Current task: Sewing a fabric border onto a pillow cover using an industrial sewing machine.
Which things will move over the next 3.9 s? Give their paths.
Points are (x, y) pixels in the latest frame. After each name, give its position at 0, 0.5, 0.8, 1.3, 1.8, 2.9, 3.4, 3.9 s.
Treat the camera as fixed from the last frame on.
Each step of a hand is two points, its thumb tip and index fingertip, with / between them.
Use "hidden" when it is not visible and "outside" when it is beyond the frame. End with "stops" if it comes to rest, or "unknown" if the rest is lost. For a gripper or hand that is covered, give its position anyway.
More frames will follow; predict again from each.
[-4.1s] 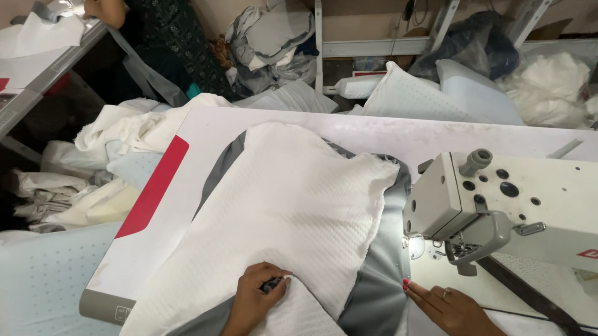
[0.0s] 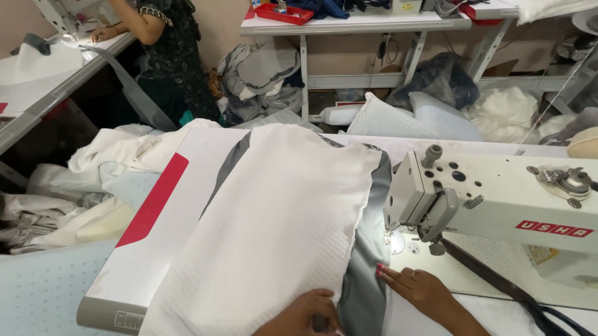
white pillow cover with grey border: (280, 233) (276, 227) (282, 223) (278, 220) (275, 224) (281, 219) (284, 216) (292, 204)
right hand: (404, 282)/(384, 268) (395, 285)/(385, 274) (400, 275)/(388, 264) (399, 280)/(377, 265) (390, 296)/(381, 285) (398, 291)/(380, 277) (402, 310)/(387, 291) (405, 278)/(386, 262)

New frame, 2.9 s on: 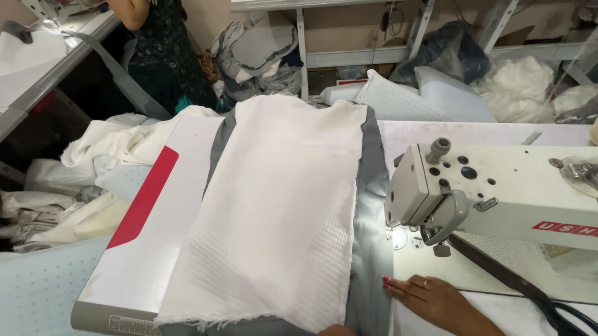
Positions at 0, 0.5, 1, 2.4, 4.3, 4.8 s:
white pillow cover with grey border: (283, 219) (287, 215) (294, 205) (295, 206) (296, 199) (291, 198)
right hand: (409, 296)/(390, 281) (413, 315)/(397, 294) (416, 282)/(396, 264) (408, 292)/(391, 278) unknown

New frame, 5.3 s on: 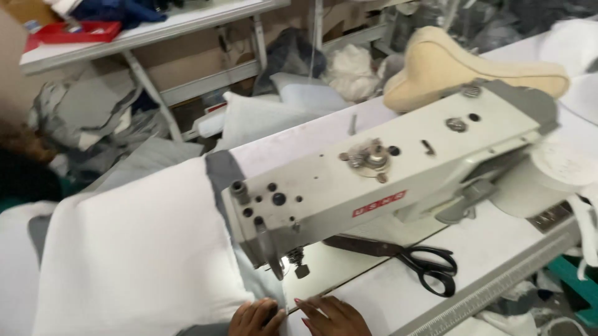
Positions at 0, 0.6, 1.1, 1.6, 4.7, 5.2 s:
white pillow cover with grey border: (140, 257) (176, 257) (172, 248) (174, 243) (87, 331) outside
left hand: (281, 321)/(284, 309) (286, 326)/(293, 305) (285, 292)/(287, 270) (284, 280)/(282, 265) (259, 255)/(262, 245) (272, 274)/(273, 266)
right hand: (312, 330)/(302, 307) (319, 316)/(305, 297) (307, 288)/(294, 263) (305, 287)/(295, 256) unknown

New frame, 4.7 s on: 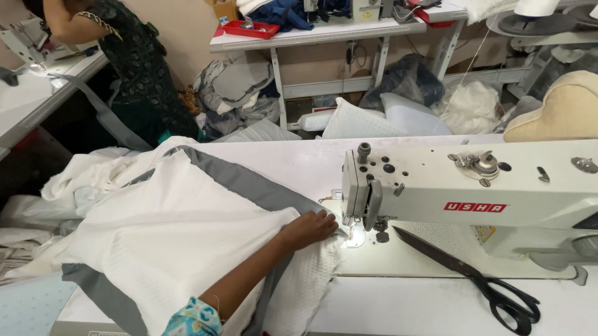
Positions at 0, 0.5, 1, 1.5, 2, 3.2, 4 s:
white pillow cover with grey border: (192, 238) (186, 238) (186, 242) (185, 248) (187, 246) (201, 272) (190, 272)
left hand: (322, 232)/(327, 224) (331, 249)/(333, 243) (337, 257)/(337, 252) (345, 255)/(344, 246) (334, 236)/(334, 232) (342, 251)/(340, 244) (341, 255)/(345, 246)

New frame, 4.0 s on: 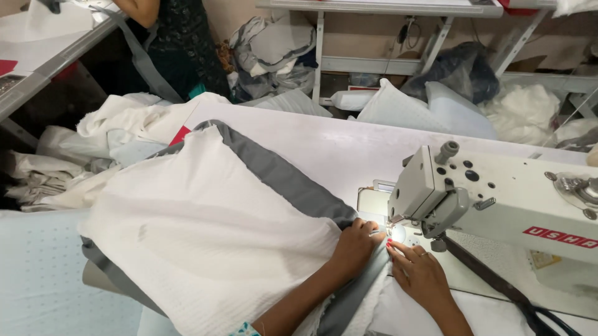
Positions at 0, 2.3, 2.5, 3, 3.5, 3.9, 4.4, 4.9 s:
white pillow cover with grey border: (220, 229) (250, 245) (245, 247) (248, 238) (246, 240) (251, 240) (247, 249) (236, 248)
left hand: (376, 245)/(383, 237) outside outside outside outside outside outside outside
right hand: (396, 265)/(391, 247) outside outside outside outside/(327, 321) outside outside outside

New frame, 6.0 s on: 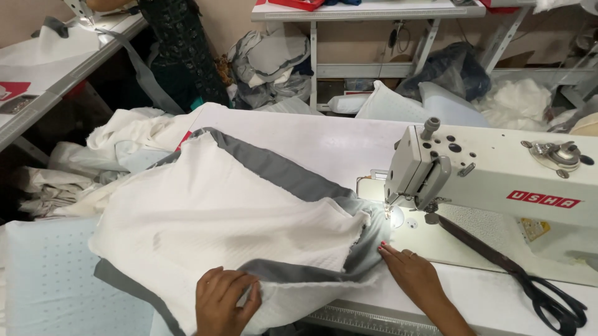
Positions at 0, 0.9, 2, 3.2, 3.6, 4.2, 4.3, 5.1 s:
white pillow cover with grey border: (229, 229) (220, 224) (218, 235) (227, 238) (228, 237) (232, 227) (233, 223) (234, 235)
left hand: (256, 284)/(251, 279) (310, 243)/(309, 237) (321, 253)/(319, 250) (304, 320)/(307, 323) (332, 301)/(329, 301) (332, 273)/(330, 276) (329, 264)/(328, 268) (326, 301)/(326, 306)
right hand: (392, 265)/(382, 247) (382, 256)/(376, 245) (393, 260)/(388, 251) (395, 268)/(384, 258) (391, 272)/(384, 261) (394, 246)/(388, 237) (394, 244)/(388, 234) (391, 264)/(384, 254)

